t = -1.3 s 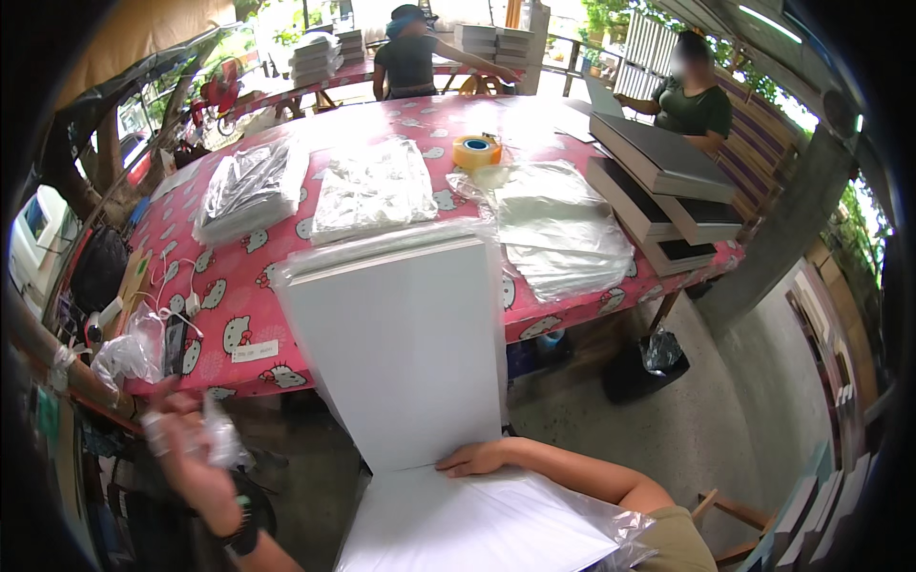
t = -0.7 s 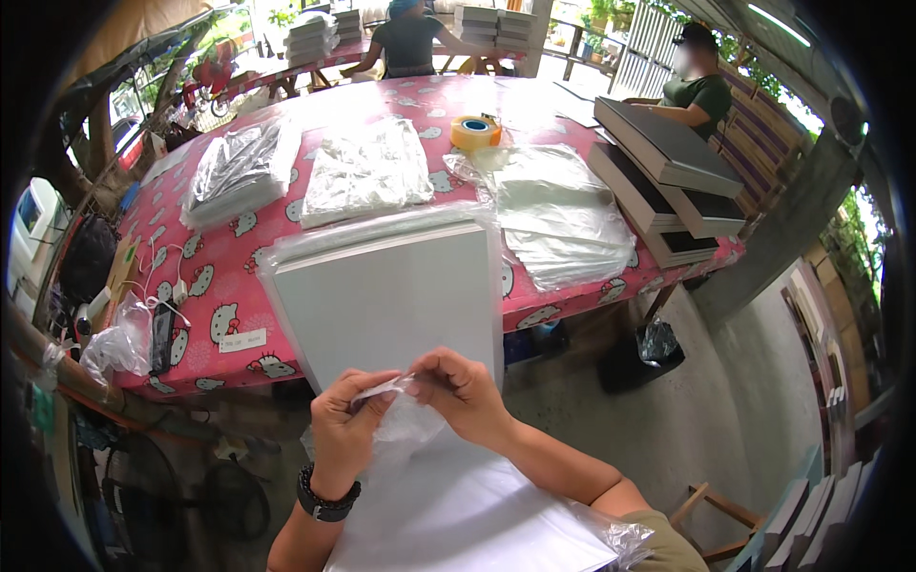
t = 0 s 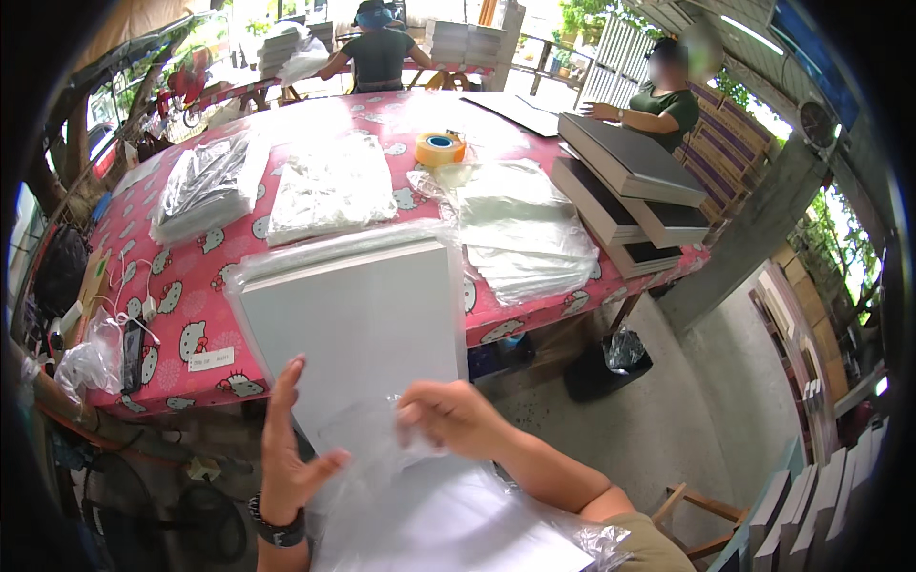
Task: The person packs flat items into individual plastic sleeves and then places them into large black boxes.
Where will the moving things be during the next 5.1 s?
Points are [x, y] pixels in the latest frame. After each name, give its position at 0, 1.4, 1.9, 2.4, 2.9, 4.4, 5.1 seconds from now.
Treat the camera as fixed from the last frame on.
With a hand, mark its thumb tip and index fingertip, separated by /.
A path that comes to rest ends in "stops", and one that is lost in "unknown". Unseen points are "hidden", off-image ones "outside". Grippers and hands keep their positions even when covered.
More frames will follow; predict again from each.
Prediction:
clear plastic sleeve: [365, 455] [318, 353] [347, 376] [399, 460] [358, 377] [456, 535] [460, 550]
black and white album page: [358, 336] [358, 336] [370, 394] [398, 461] [360, 364] [417, 524] [437, 553]
left hand: [346, 427]/[321, 391] [239, 316]/[221, 279] [218, 367]/[230, 347] [318, 497]/[322, 495] [312, 463]/[316, 466] [296, 440]/[302, 445] [351, 492]/[358, 486]
right hand: [406, 417]/[404, 419] [456, 277]/[450, 237] [468, 301]/[452, 296] [477, 436]/[470, 436] [467, 402]/[465, 402] [458, 439]/[458, 429] [443, 476]/[435, 466]

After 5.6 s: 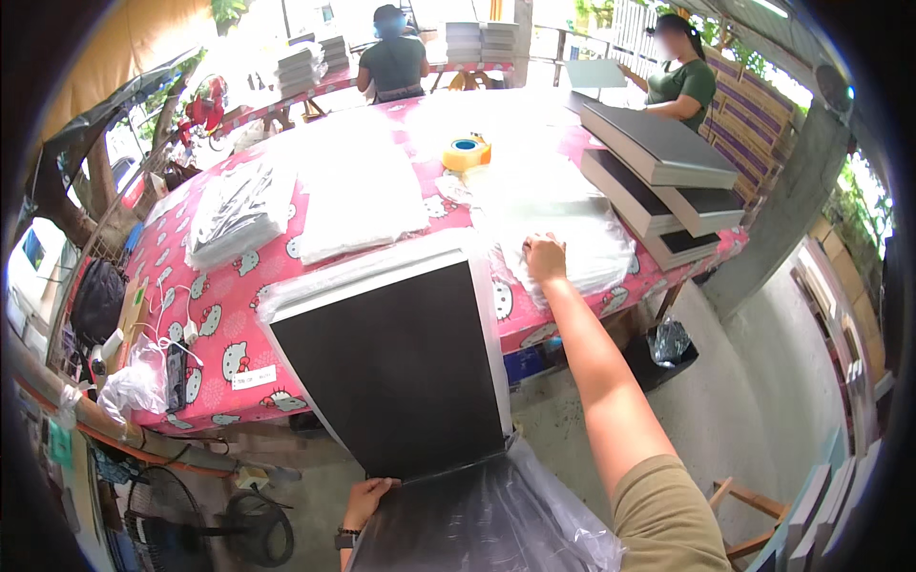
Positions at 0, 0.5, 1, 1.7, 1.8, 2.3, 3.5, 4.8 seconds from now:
clear plastic sleeve: [561, 246] [558, 250] [559, 248] [556, 244] [555, 235] [532, 347] [425, 451] [401, 495]
left hand: [389, 480]/[396, 482] [385, 476]/[392, 481] [384, 476]/[392, 481] [385, 475]/[392, 480] [385, 474]/[393, 478] [381, 496]/[351, 409] [334, 428]/[368, 437] [274, 474]/[310, 479]
right hand: [525, 242]/[530, 238] [545, 284]/[548, 279] [531, 290]/[537, 275] [555, 256]/[554, 259] [589, 217]/[588, 218] [412, 453]/[415, 439] [422, 401]/[426, 411] [499, 533]/[486, 521]

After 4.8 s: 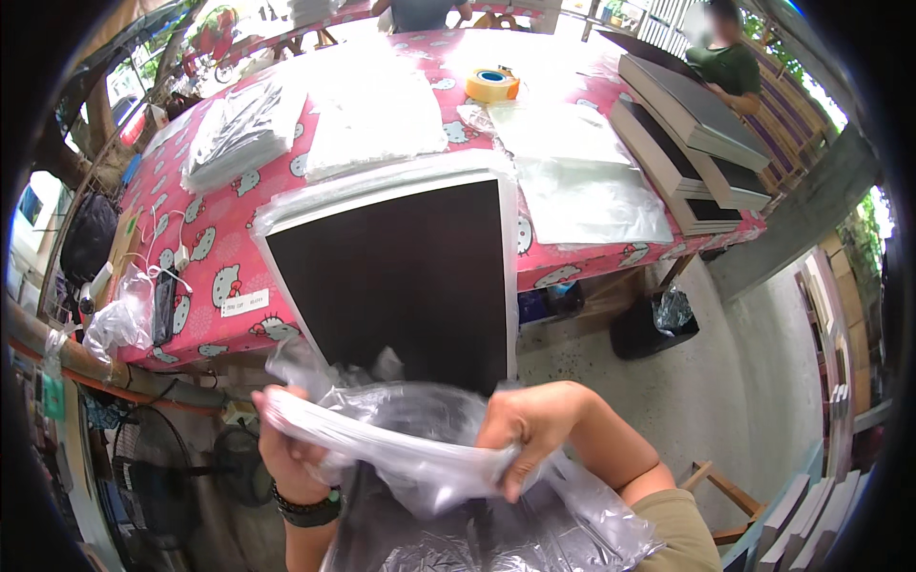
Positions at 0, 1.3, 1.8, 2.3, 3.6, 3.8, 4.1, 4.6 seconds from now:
clear plastic sleeve: [401, 440] [399, 308] [395, 334] [418, 391] [449, 514] stops
clear plastic sleeve: hidden hidden hidden hidden [255, 370] [274, 372] [384, 377] [410, 352]
black and white album page: [401, 279] [402, 326] [394, 357] [418, 398] [440, 518] stops
left hand: [260, 412]/[300, 419] [262, 299]/[254, 252] [240, 320]/[244, 316] [339, 427]/[340, 420] [184, 380]/[183, 364] [186, 390]/[194, 358] [315, 374]/[371, 288] [388, 359]/[390, 332]
right hand: [507, 490]/[492, 476] [535, 250]/[522, 218] [538, 242]/[536, 243] [539, 373]/[531, 367] outside outside [413, 417]/[408, 371] [453, 312]/[446, 297]

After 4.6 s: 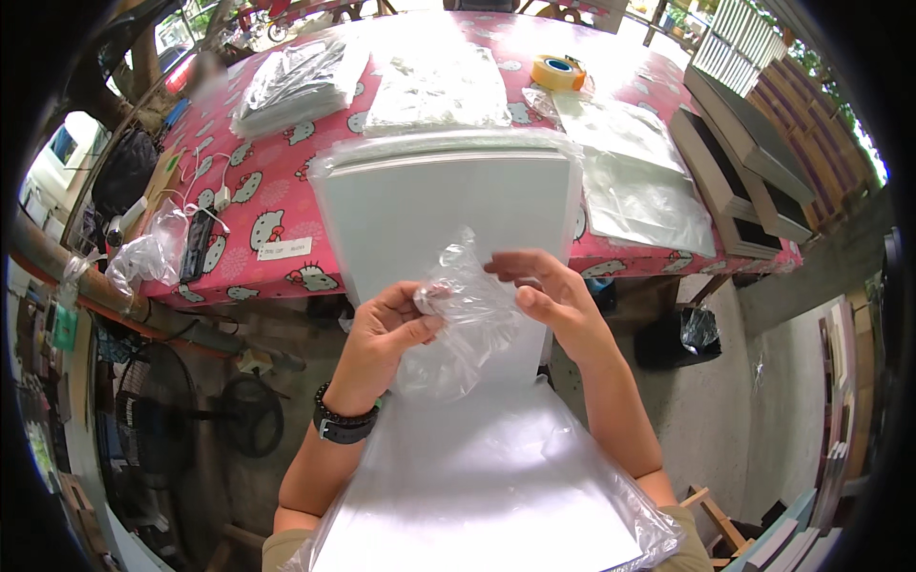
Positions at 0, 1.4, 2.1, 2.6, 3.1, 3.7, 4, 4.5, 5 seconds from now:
clear plastic sleeve: [458, 317] [445, 373] [393, 438] outside [282, 401] [273, 449] [508, 416] [492, 231] [497, 238]
black and white album page: [444, 229] [444, 229] [444, 229] [444, 229] [444, 229] [444, 229] [444, 229] [444, 229] [463, 284]
left hand: [435, 321]/[440, 294] [425, 325]/[425, 338] [422, 335]/[423, 344] [427, 301]/[434, 283] [416, 321]/[433, 335] [253, 297]/[284, 278] [314, 388]/[367, 372] [336, 227]/[322, 189] [315, 224]/[314, 186]

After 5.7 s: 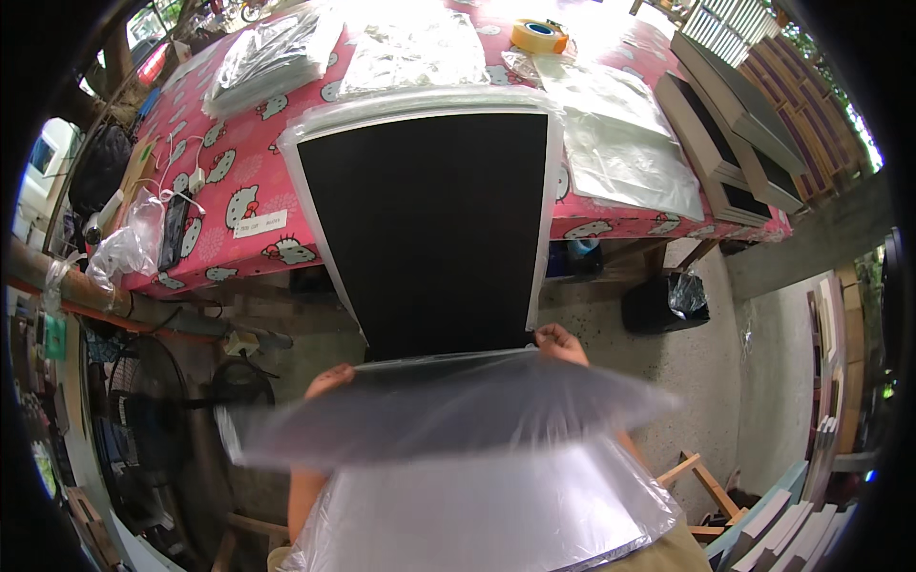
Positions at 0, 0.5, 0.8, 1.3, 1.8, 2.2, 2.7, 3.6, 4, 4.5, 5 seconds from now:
clear plastic sleeve: [451, 412] [524, 467] stops
clear plastic sleeve: hidden hidden [632, 159] [630, 157] [651, 133] [498, 344] [464, 342] [459, 350] [448, 349] [455, 339] [447, 339]
black and white album page: [451, 412] [503, 466] stops
left hand: [344, 368]/[354, 371] [355, 355]/[350, 353] [345, 334]/[342, 330] [354, 337]/[350, 331] [333, 325]/[313, 289] [453, 317]/[449, 261] [425, 285]/[430, 281] [410, 285]/[427, 298] [371, 276]/[400, 303] [425, 295]/[429, 303] [424, 297]/[426, 307]
right hand: [538, 334]/[535, 332] [545, 289]/[546, 286] [590, 191]/[592, 183] [651, 158]/[645, 165] [627, 167]/[619, 162] [437, 299]/[450, 281] [443, 296]/[452, 290] [457, 290]/[463, 291] [454, 295]/[458, 297] [469, 287]/[468, 284] [465, 286]/[464, 288]

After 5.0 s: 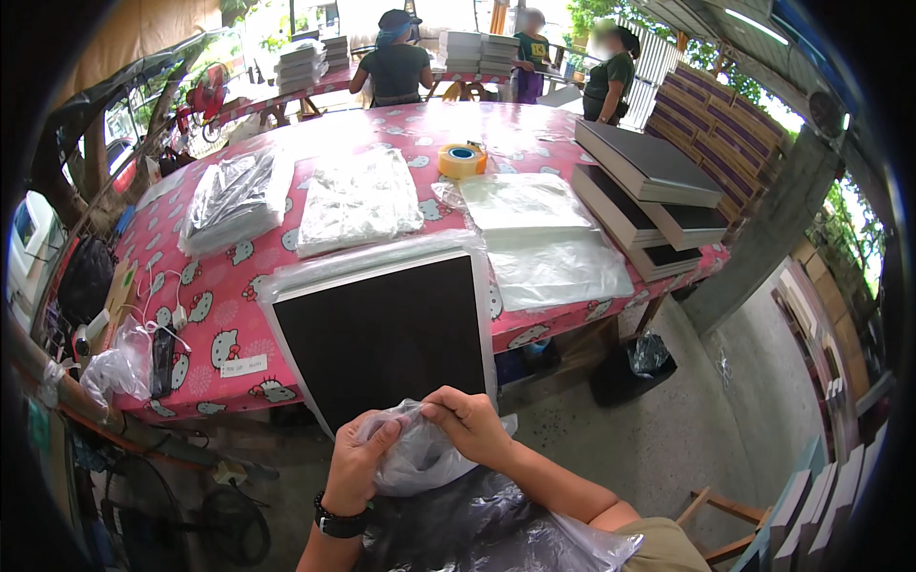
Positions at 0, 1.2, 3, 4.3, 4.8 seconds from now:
clear plastic sleeve: [418, 452] [378, 435] [386, 364] [423, 488] [481, 525]
black and white album page: [384, 337] [384, 337] [397, 371] [423, 490] [471, 528]
left hand: [392, 421]/[396, 429] [409, 481]/[386, 458] [271, 342]/[263, 308] [325, 491]/[328, 484] [339, 469]/[329, 462]
right hand: [425, 408]/[425, 410] [396, 454]/[384, 438] [480, 304]/[474, 259] [523, 434]/[513, 430] [498, 418]/[502, 412]

